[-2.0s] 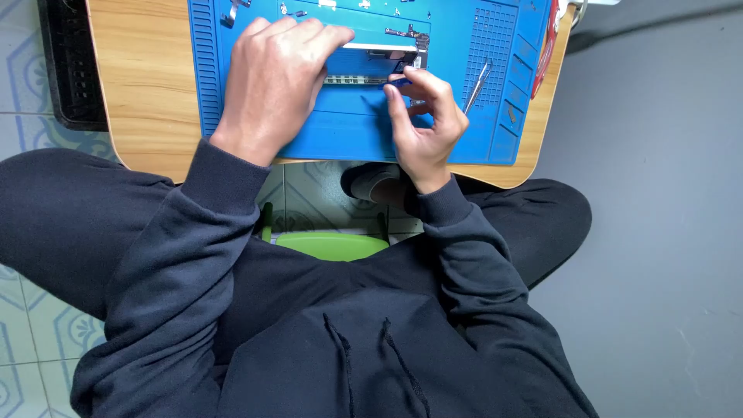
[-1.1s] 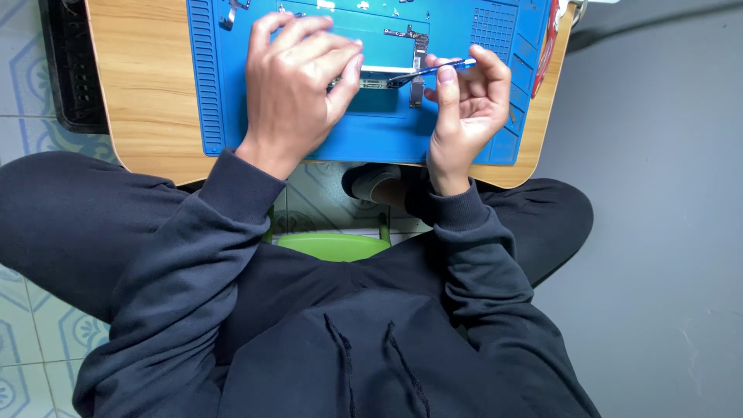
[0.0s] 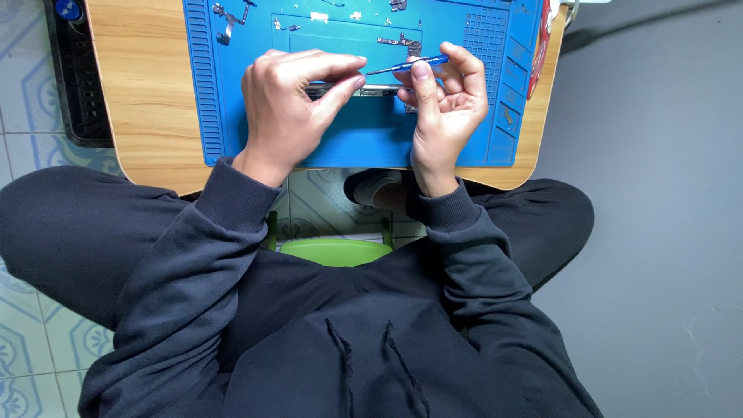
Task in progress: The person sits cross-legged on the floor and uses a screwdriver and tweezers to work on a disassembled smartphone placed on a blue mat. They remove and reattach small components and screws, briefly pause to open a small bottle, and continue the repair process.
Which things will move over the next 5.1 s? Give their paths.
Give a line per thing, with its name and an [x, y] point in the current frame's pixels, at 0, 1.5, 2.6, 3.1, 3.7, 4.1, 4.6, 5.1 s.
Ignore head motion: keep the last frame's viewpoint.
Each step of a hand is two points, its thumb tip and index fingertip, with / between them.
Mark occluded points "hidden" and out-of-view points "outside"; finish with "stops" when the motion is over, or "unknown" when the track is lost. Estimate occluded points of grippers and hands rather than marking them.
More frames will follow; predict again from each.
blue precision screwdriver: [409, 65] [407, 65] [399, 93] [392, 88] [391, 87] [391, 88] [390, 88] [383, 91]
left hand: [366, 73]/[363, 64] [365, 72]/[359, 78] [364, 61]/[343, 77] stops
right hand: [420, 66]/[444, 48] [418, 65]/[439, 49] [390, 98]/[412, 88] [382, 94]/[400, 87] [381, 93]/[399, 86] [380, 93]/[397, 86] [379, 93]/[396, 87] [375, 96]/[379, 93]

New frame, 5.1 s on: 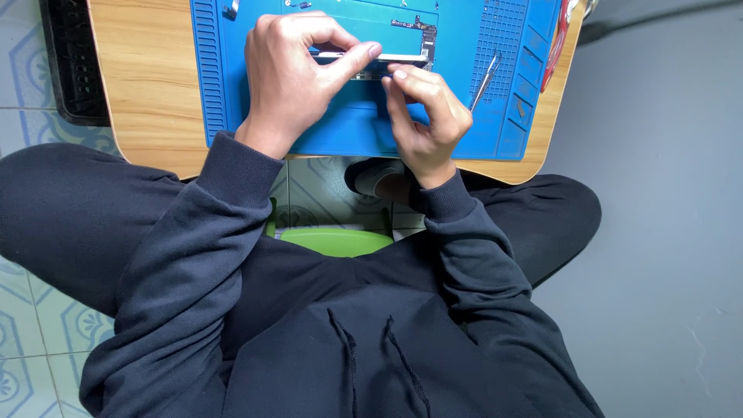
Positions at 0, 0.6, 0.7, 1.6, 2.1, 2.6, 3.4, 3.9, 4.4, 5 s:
opened smartphone housing: [354, 66] [354, 64] [354, 62] [355, 56] [353, 52] [354, 59] [355, 84] stops
blue precision screwdriver: [397, 75] hidden hidden hidden hidden [421, 57] [432, 62] [423, 64] stops
left hand: [380, 39]/[357, 54] [380, 35]/[354, 52] [378, 31]/[356, 48] [360, 47]/[353, 37] [358, 53]/[354, 20] [358, 44]/[349, 46] [388, 77]/[380, 73] [390, 79]/[382, 77] stops
right hand: [387, 81]/[393, 77] [389, 75]/[389, 63] [388, 70]/[391, 60] [382, 56]/[391, 45] [382, 43]/[388, 39] [427, 54]/[442, 38] [460, 51]/[472, 38] [445, 56]/[459, 41] stops

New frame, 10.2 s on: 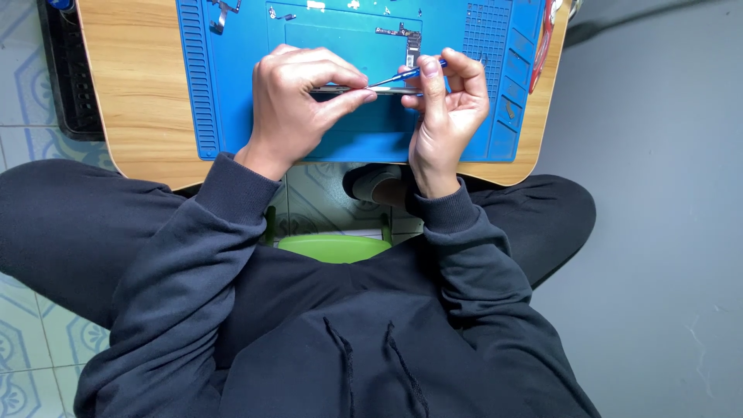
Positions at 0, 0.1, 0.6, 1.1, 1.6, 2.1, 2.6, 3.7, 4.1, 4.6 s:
opened smartphone housing: [341, 91] [342, 90] [342, 90] [347, 90] [348, 82] stops
blue precision screwdriver: [407, 74] [408, 73] [408, 74] [422, 74] [428, 79] [418, 80] [416, 78] [412, 79] hidden hidden
left hand: [380, 90]/[364, 90] [381, 91]/[363, 89] [381, 90]/[363, 90] [377, 90]/[362, 85] [367, 75]/[362, 69] [366, 68]/[361, 64] stops
right hand: [429, 64]/[444, 53] [429, 65]/[444, 54] [429, 63]/[444, 54] [451, 63]/[464, 54] [440, 73]/[463, 80] [396, 82]/[411, 84] [396, 79]/[411, 83] [394, 82]/[408, 85] [391, 82]/[402, 81] [386, 87]/[391, 83]

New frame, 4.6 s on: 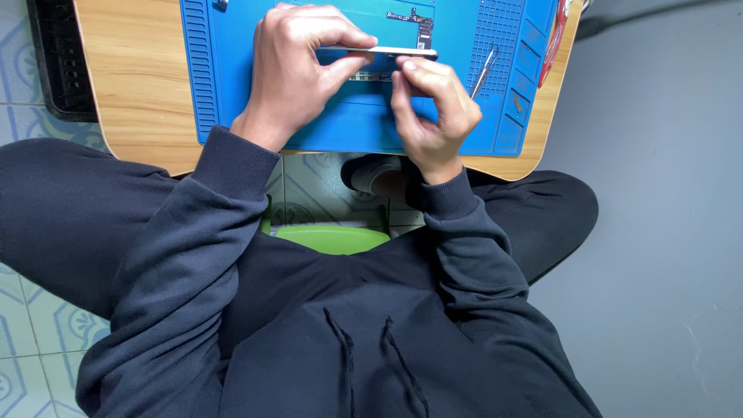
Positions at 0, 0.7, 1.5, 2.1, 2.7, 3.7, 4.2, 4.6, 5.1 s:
left hand: [376, 51]/[371, 48] [377, 53]/[372, 49] [375, 53]/[372, 50] [373, 51]/[373, 51] [378, 53]/[374, 50] [380, 43]/[374, 30] [374, 30]/[369, 16] [373, 28]/[369, 17] [377, 41]/[373, 32]
right hand: [396, 73]/[402, 70] [392, 65]/[398, 60] [393, 65]/[400, 72] [388, 79]/[391, 69] [402, 72]/[413, 83] [470, 68]/[452, 59] [408, 98]/[396, 75] [402, 104]/[385, 76] [399, 100]/[389, 80]

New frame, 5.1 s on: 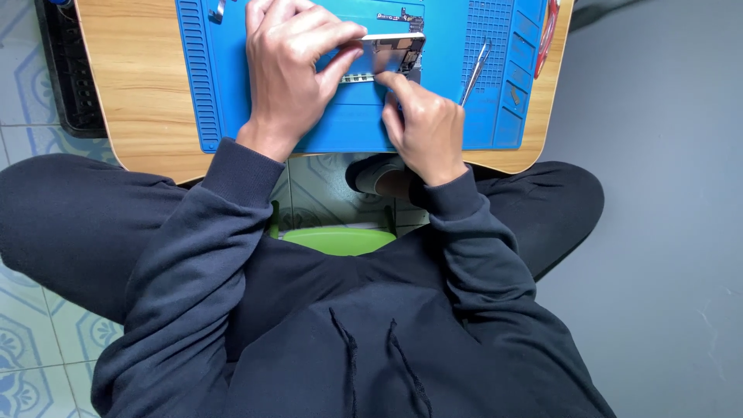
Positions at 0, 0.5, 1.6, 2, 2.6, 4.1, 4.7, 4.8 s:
opened smartphone housing: [352, 58] [354, 64] [343, 69] [346, 74] [326, 90] [363, 93] stops
blue precision screwdriver: hidden [386, 121] outside [538, 9] outside [575, 19] stops
small blue bottle: hidden hidden outside outside outside [12, 20] [364, 293] [391, 303]
left hand: [365, 41]/[360, 33] [368, 46]/[362, 44] [350, 32]/[341, 33] [350, 33]/[341, 39] [306, 50]/[290, 61] outside [404, 335]/[374, 303] [434, 346]/[400, 313]
right hand: [392, 98]/[381, 80] [373, 106]/[379, 81] [566, 34]/[561, 5] [537, 7]/outside [512, 19]/[518, 11] [412, 177]/[409, 165] [331, 329]/[334, 263] [371, 347]/[386, 292]

